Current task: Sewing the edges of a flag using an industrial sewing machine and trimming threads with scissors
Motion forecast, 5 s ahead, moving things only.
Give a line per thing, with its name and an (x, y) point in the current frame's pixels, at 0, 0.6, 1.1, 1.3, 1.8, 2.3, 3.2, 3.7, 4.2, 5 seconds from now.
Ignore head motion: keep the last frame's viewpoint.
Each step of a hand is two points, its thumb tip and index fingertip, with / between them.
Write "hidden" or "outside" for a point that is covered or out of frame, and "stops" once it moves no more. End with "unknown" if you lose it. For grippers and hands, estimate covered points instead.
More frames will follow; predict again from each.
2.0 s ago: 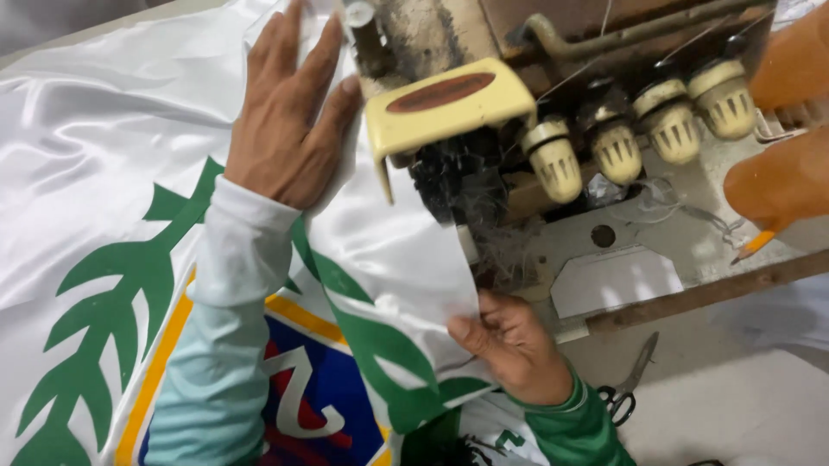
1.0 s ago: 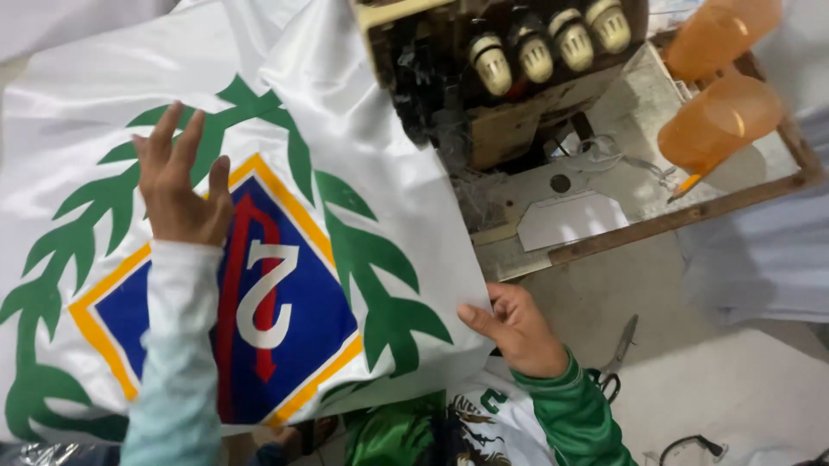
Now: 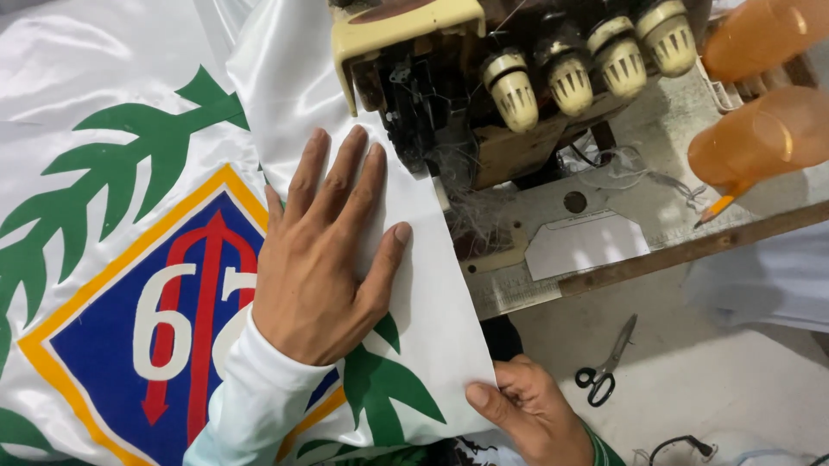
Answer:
white satin flag with wreath emblem: (214, 272) (202, 259) (201, 232) (199, 223) (195, 191) (178, 176) (170, 260) (177, 293) (206, 250) (207, 219)
left hand: (402, 230)/(380, 142) (382, 202)/(366, 113) (379, 169)/(366, 84) (377, 152)/(363, 75) (370, 110)/(368, 38) (357, 66)/outside (168, 261)/(134, 219) (388, 273)/(392, 245) (405, 258)/(401, 228) (397, 203)/(389, 161)
right hand: (470, 384)/(477, 416) (460, 361)/(461, 394) (458, 340)/(424, 327) (457, 331)/(423, 307) (453, 301)/(417, 284) (442, 260)/(410, 241) (438, 383)/(418, 345) (458, 446)/(425, 414) (471, 423)/(445, 421) (475, 372)/(440, 352)

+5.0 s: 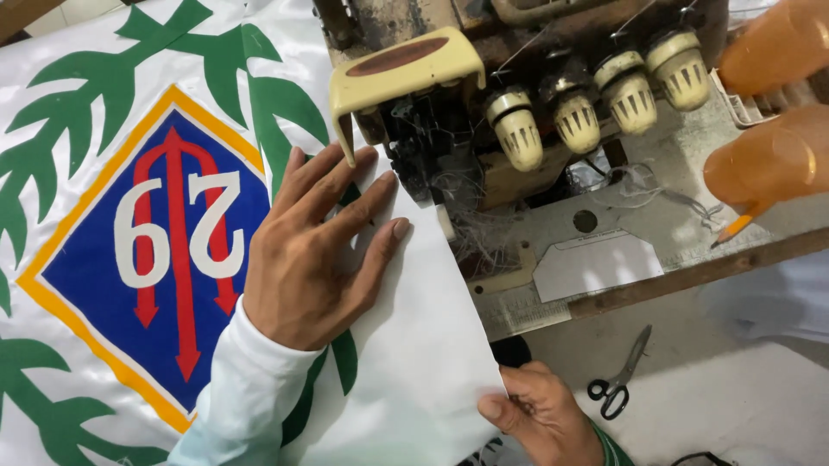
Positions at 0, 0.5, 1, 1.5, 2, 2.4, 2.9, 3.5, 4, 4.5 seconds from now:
white satin flag with wreath emblem: (214, 239) (205, 204) (193, 175) (168, 140) (185, 181) (165, 194) (182, 171) (156, 154) (124, 165) (171, 147)
left hand: (402, 224)/(394, 181) (388, 181)/(385, 153) (371, 141)/(376, 102) (359, 77)/(369, 34) (377, 274)/(374, 241) (414, 307)/(413, 268) (401, 264)/(407, 228) (387, 233)/(398, 211) (378, 295)/(397, 246) (403, 294)/(414, 235)
right hand: (483, 391)/(447, 369) (461, 362)/(431, 336) (447, 322)/(419, 291) (430, 268)/(477, 300) (443, 296)/(435, 279) (445, 307)/(430, 301) (437, 267)/(426, 283) (426, 232)/(463, 278) (441, 278)/(453, 237) (438, 252)/(447, 217)

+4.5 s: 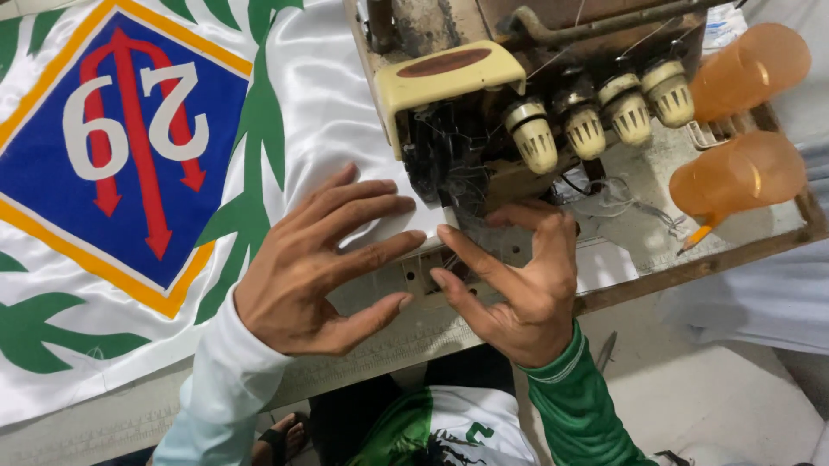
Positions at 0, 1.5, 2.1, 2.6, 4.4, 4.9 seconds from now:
white satin flag with wreath emblem: (181, 149) (44, 240) (96, 234) (84, 399) (130, 392) (125, 421)
left hand: (410, 300)/(423, 242) (359, 268)/(340, 197) (62, 339)/outside outside/(139, 432) (350, 262)/(326, 204) (355, 258)/(340, 185)
right hand: (438, 261)/(449, 226) (481, 308)/(482, 294) outside/(342, 442) (381, 447)/(373, 411) unknown

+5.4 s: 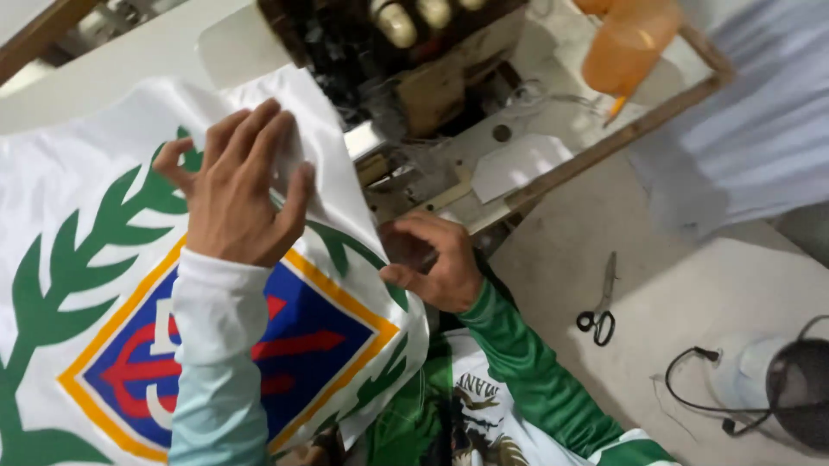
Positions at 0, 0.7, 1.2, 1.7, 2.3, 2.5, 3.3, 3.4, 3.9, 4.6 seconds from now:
white satin flag with wreath emblem: (162, 311) (135, 357) (164, 337) (220, 290) (220, 281) (216, 285) (217, 280) (217, 277) (205, 260) (190, 230)
left hand: (309, 165)/(288, 114) (306, 194)/(291, 157) (359, 187)/(352, 140) (358, 164)/(336, 122) (354, 151)/(331, 112) (352, 151)/(328, 111) (348, 143)/(317, 97) (343, 140)/(313, 92) (312, 123)/(295, 72) (295, 94)/(287, 59)
right hand: (381, 276)/(385, 241) (352, 326)/(379, 338) (410, 330)/(430, 347) (433, 329)/(447, 344) (432, 328)/(432, 336) (432, 327)/(442, 336) (442, 316)/(465, 332) (438, 308)/(457, 327) (427, 279)/(443, 299) (406, 246)/(419, 266)

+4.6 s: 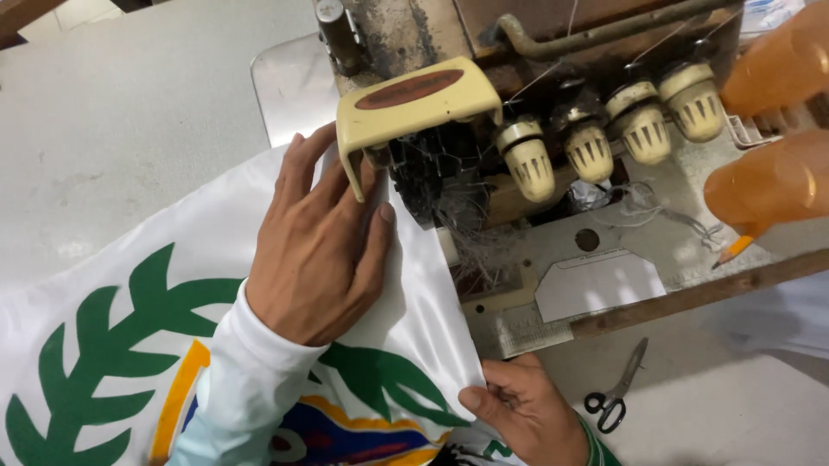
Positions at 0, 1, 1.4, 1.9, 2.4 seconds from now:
white satin flag with wreath emblem: (201, 356) (200, 391) (199, 367) (196, 337) (181, 307)
left hand: (381, 204)/(381, 151) (396, 274)/(376, 190) (386, 240)/(368, 155) (371, 199)/(357, 114) (362, 173)/(353, 91)
right hand: (461, 386)/(467, 403) outside (475, 450)/(464, 436) (459, 410)/(468, 425) (457, 383)/(446, 379)

